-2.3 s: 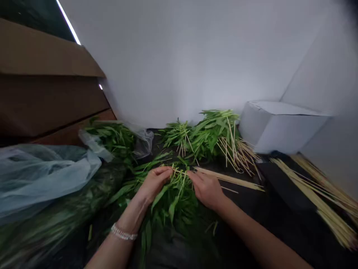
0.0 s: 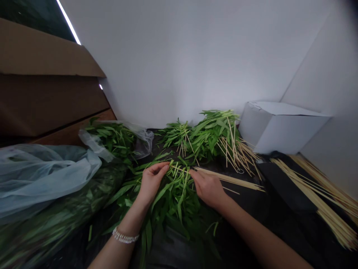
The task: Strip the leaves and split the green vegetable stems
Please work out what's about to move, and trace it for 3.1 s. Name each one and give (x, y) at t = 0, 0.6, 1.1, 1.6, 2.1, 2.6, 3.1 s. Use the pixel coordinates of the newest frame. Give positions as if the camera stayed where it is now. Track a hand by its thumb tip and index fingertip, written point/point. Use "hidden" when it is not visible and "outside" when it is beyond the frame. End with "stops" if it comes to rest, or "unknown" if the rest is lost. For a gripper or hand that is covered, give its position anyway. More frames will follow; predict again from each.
bamboo skewer: (182, 170) (181, 171) (182, 172) (184, 167) (191, 151) (191, 153) (184, 147)
bunch of leafy green stems: (177, 182) (177, 183) (178, 183) (169, 177) (176, 141) (176, 139) (168, 134)
left hand: (170, 166)/(170, 163) (173, 168)/(171, 166) (173, 170)/(172, 168) (164, 163)/(162, 160) (149, 154)/(152, 151) (185, 172)/(187, 170) (186, 146)/(186, 149)
right hand: (196, 178)/(189, 171) (196, 179)/(188, 173) (196, 180)/(187, 173) (199, 173)/(192, 166) (201, 168)/(197, 169) (200, 169)/(196, 170) (198, 170)/(193, 163)

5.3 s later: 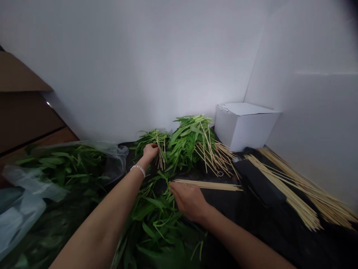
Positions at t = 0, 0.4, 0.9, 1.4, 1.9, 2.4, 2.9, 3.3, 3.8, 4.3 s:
bamboo skewer: hidden hidden hidden (197, 185) (177, 179) (173, 183) (176, 190) stops
leafy green stem: hidden hidden (147, 192) (145, 194) (141, 194) (141, 198) (145, 205) (146, 207) stops
right hand: (173, 191)/(169, 188) (187, 179)/(186, 181) (190, 183)/(189, 184) (192, 182)/(188, 182) (184, 182)/(180, 181) (178, 188)/(172, 181) (176, 192)/(168, 186) (176, 192)/(169, 186) (176, 193)/(168, 188) (176, 195)/(167, 190)

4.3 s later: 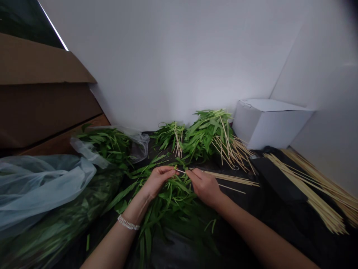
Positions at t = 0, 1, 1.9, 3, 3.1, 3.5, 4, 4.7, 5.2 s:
leafy green stem: (170, 183) (178, 185) (188, 184) (180, 179) stops
left hand: (177, 171)/(177, 170) (179, 173)/(181, 171) (172, 174)/(174, 171) (171, 164)/(171, 160) (171, 164)/(171, 160) (172, 165)/(172, 160) (172, 165)/(171, 160) (171, 165)/(170, 160) (173, 167)/(172, 163)
right hand: (193, 177)/(185, 172) (193, 174)/(187, 172) (202, 171)/(196, 171) (192, 175)/(186, 169) stops

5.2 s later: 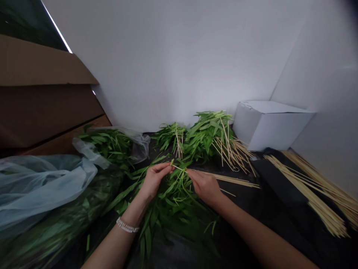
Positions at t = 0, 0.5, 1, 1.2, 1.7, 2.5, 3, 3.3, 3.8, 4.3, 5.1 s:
bamboo skewer: (190, 173) (190, 174) (190, 170) (205, 160) (207, 160) (200, 166) (200, 165) (202, 163) (198, 164) (201, 164) (189, 171)
leafy green stem: (181, 181) (181, 181) (183, 178) (195, 171) (200, 175) (192, 178) (191, 176) (192, 172) (191, 177) (192, 175) (184, 180)
leafy green stem: (169, 168) (171, 170) (179, 178) (192, 169) (197, 170) (190, 172) (190, 171) hidden hidden hidden (180, 180)
leafy green stem: hidden hidden hidden hidden hidden hidden hidden hidden (179, 188) (176, 176) (169, 171)
left hand: (173, 168)/(172, 164) (174, 170)/(174, 167) (173, 166)/(179, 170) (171, 165)/(176, 167) (178, 185)/(178, 181) (168, 166)/(170, 164) (171, 167)/(174, 169) (183, 179)/(184, 179) (188, 196)/(191, 188) (177, 177)/(179, 175) (172, 167)/(169, 166)
right hand: (192, 177)/(185, 171) (192, 178)/(185, 172) (194, 173)/(190, 172) (207, 164)/(203, 163) (210, 165)/(206, 164) (203, 170)/(199, 167) (204, 168)/(199, 167) (205, 166)/(201, 164) (202, 169)/(198, 166) (204, 169)/(200, 168) (193, 175)/(189, 172)

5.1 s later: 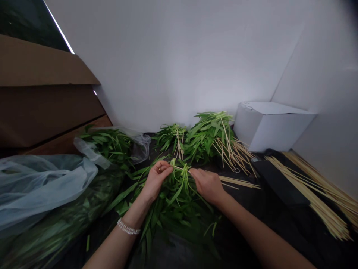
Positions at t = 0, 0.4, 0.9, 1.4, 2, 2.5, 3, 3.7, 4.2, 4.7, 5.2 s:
bamboo skewer: (189, 171) (189, 170) (189, 171) (189, 172) (189, 174) (203, 163) (197, 166) (193, 168) (188, 171) stops
leafy green stem: (184, 181) (184, 179) (184, 180) (184, 180) (184, 182) (196, 172) (193, 175) (188, 177) (183, 180) stops
leafy green stem: (169, 172) (168, 172) (168, 172) (170, 174) (177, 179) (192, 178) (184, 179) (177, 177) stops
leafy green stem: hidden hidden hidden hidden hidden hidden (155, 182) (157, 173) (167, 175) stops
left hand: (173, 167)/(169, 166) (171, 166)/(172, 163) (172, 167)/(173, 164) (174, 169)/(174, 167) (179, 174)/(178, 173) (159, 160)/(161, 161) (157, 179)/(153, 180) (161, 164)/(160, 161) (170, 168)/(172, 165) (170, 168)/(172, 166) (171, 170)/(173, 171)
right hand: (194, 175)/(190, 172) (195, 175)/(190, 170) (195, 176)/(189, 171) (196, 178)/(188, 172) (194, 180)/(186, 174) (206, 166)/(201, 164) (202, 169)/(198, 168) (198, 172)/(193, 169) (195, 176)/(188, 171) (195, 176)/(188, 171) (196, 178)/(188, 173)

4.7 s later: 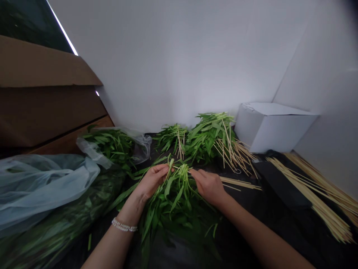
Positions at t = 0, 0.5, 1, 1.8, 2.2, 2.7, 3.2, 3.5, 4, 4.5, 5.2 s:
bamboo skewer: (189, 172) (189, 173) (188, 174) (188, 174) (208, 158) (189, 173) (189, 174) (188, 174) (179, 165) (193, 144) (168, 152)
leafy green stem: (184, 181) (184, 181) (184, 182) (183, 182) (200, 164) (184, 182) (184, 183) (183, 183) (161, 172) (180, 134) (147, 151)
leafy green stem: (179, 176) (180, 178) (180, 178) (179, 179) (194, 159) (179, 180) (180, 181) (179, 181) (158, 170) (173, 129) (144, 149)
leafy green stem: (168, 175) (170, 177) (170, 180) (170, 181) (189, 157) (170, 182) (169, 182) (170, 182) (152, 166) (166, 116) (141, 146)
left hand: (171, 169)/(173, 166) (172, 171)/(174, 171) (174, 173)/(175, 173) (169, 165)/(169, 165) (161, 160)/(162, 158) (176, 170)/(177, 165) (178, 172)/(178, 168) (178, 171)/(181, 168) (159, 160)/(158, 152) (160, 160)/(165, 157) (179, 155)/(182, 156)
right hand: (196, 177)/(189, 171) (197, 179)/(189, 174) (196, 180)/(188, 176) (195, 179)/(188, 175) (210, 164)/(205, 161) (194, 178)/(189, 175) (194, 180)/(187, 177) (193, 179)/(187, 176) (198, 173)/(192, 168) (201, 167)/(197, 168) (195, 173)/(192, 169)

